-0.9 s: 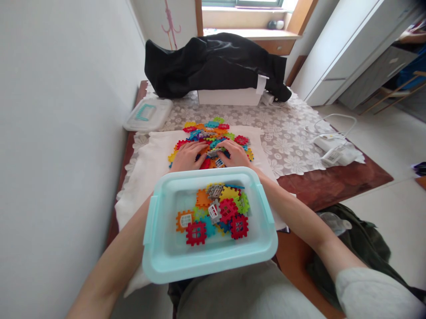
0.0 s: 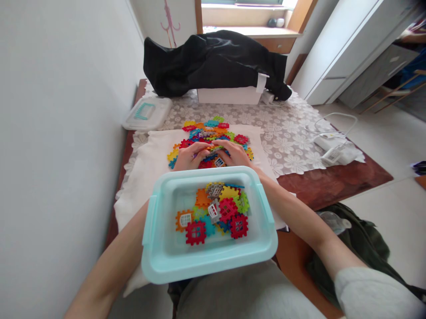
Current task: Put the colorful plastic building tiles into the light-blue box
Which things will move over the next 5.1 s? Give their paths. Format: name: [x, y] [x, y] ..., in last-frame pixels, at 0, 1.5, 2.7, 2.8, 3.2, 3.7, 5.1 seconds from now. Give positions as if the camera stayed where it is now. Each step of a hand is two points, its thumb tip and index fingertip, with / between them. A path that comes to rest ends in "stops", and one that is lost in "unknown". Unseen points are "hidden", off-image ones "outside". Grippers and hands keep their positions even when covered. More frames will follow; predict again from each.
bunch of gray, green and orange tiles: [213, 149] [225, 203] stops
bunch of blue, green and orange tiles: hidden [213, 147] [210, 148] [213, 144] [228, 132] [229, 179] [236, 228]
left hand: [210, 149]/[210, 147] [209, 159]/[213, 150] [204, 152]/[208, 147] [202, 153]/[206, 147] [200, 160]/[208, 148] [204, 162]/[207, 145] [190, 143]/[185, 139]
right hand: [216, 152]/[209, 145] [222, 151]/[214, 143] [217, 152]/[210, 154] [221, 146]/[213, 150] [231, 137]/[237, 132] [237, 172]/[228, 163] [210, 162]/[206, 151]

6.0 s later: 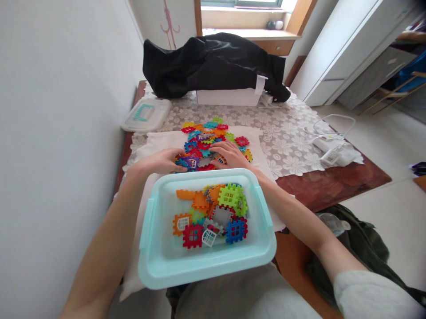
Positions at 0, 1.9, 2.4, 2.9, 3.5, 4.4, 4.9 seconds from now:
bunch of teal, purple and orange tiles: hidden [212, 153] [212, 150] [218, 144] [221, 140] [217, 222] [217, 222]
right hand: [210, 161]/[206, 153] [214, 157]/[208, 148] [216, 153]/[212, 147] [220, 145]/[220, 137] [225, 140]/[223, 133] [236, 158]/[221, 160] [208, 170]/[201, 152]

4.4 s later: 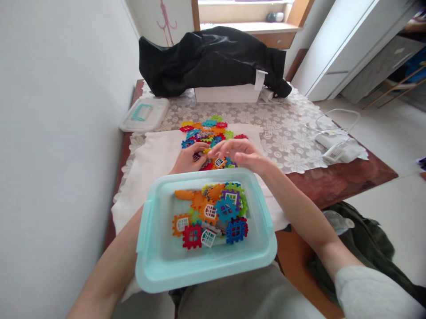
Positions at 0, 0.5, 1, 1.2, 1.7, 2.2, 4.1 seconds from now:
left hand: [209, 156]/[209, 149] [199, 146]/[197, 147] [194, 177]/[200, 154] [196, 174]/[201, 155] [194, 167]/[197, 152] [201, 159]/[201, 150] [194, 168]/[198, 151]
right hand: [234, 158]/[219, 159] [207, 169]/[199, 151] [210, 173]/[204, 160] [209, 171]/[207, 162] [212, 157]/[206, 155] [218, 150]/[212, 145] [209, 161]/[207, 159]

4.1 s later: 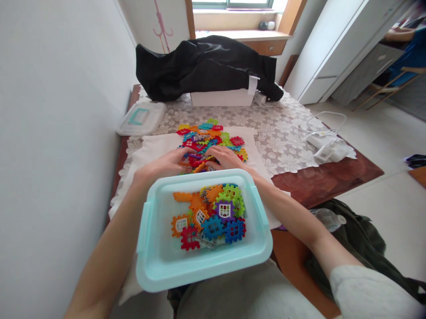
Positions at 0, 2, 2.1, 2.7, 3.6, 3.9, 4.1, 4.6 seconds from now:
bunch of lime and orange tiles: hidden [169, 154] [172, 160] [194, 201] [198, 208] [193, 208] stops
left hand: [191, 170]/[195, 153] [178, 157]/[175, 155] unknown
right hand: [205, 163]/[204, 161] [211, 153]/[210, 148] [211, 152]/[211, 147] [213, 151]/[212, 146] [214, 148]/[215, 143] [215, 144]/[216, 140] [215, 144]/[216, 141] [210, 155]/[210, 147]

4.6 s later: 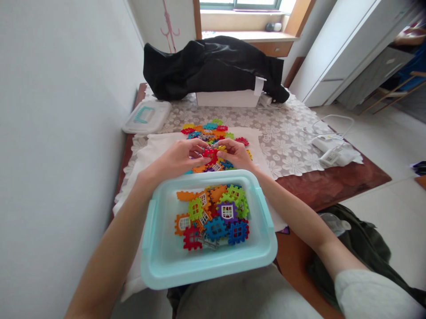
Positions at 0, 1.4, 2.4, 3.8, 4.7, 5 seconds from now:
bunch of red and yellow tiles: [214, 155] [237, 216] stops
bunch of blue and teal tiles: hidden hidden [191, 152] [193, 166] [187, 166] [187, 163]
left hand: [215, 160]/[211, 153] [202, 176]/[199, 170] [196, 154]/[189, 142] [195, 153]/[190, 150] [189, 175]/[187, 156] [188, 170]/[185, 155]
right hand: [215, 155]/[214, 146] [229, 155]/[220, 159] [227, 144]/[230, 135] [230, 147]/[228, 143] [228, 142]/[231, 139] [236, 143]/[238, 146]

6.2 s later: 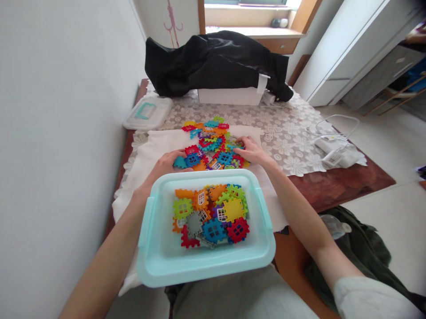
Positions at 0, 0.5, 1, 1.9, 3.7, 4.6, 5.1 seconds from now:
bunch of blue and teal tiles: [187, 161] [187, 164] [186, 164] [181, 181] [185, 200] stops
left hand: [192, 167]/[187, 159] [187, 164]/[185, 153] [187, 168]/[180, 155] [176, 184]/[182, 169] [195, 166]/[193, 154] [190, 165]/[191, 155] [194, 171]/[196, 159]
right hand: [235, 149]/[235, 144] [233, 151]/[232, 140] [229, 148]/[232, 146] [228, 149]/[232, 146] [229, 145]/[232, 139] [232, 138]/[231, 143] [231, 141]/[233, 145]

